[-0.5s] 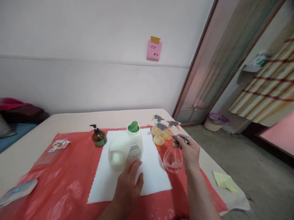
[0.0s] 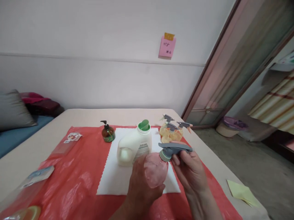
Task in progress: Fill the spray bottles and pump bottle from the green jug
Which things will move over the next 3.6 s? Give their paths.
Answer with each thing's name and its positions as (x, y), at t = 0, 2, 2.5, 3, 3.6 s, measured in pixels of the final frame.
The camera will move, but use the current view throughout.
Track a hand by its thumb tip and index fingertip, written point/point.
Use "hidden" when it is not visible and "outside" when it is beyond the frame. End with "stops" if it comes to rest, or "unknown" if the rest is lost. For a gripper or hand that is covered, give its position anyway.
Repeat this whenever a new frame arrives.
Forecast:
pink translucent spray bottle: (156, 169) hidden (148, 165) (134, 153) (119, 136)
gray and green trigger spray head: (174, 150) (200, 147) (248, 163) (180, 137) (171, 137)
right hand: (183, 148)/(171, 146) (182, 147)/(174, 152) (228, 151)/(207, 140) (168, 140)/(168, 142) (167, 139)/(166, 140)

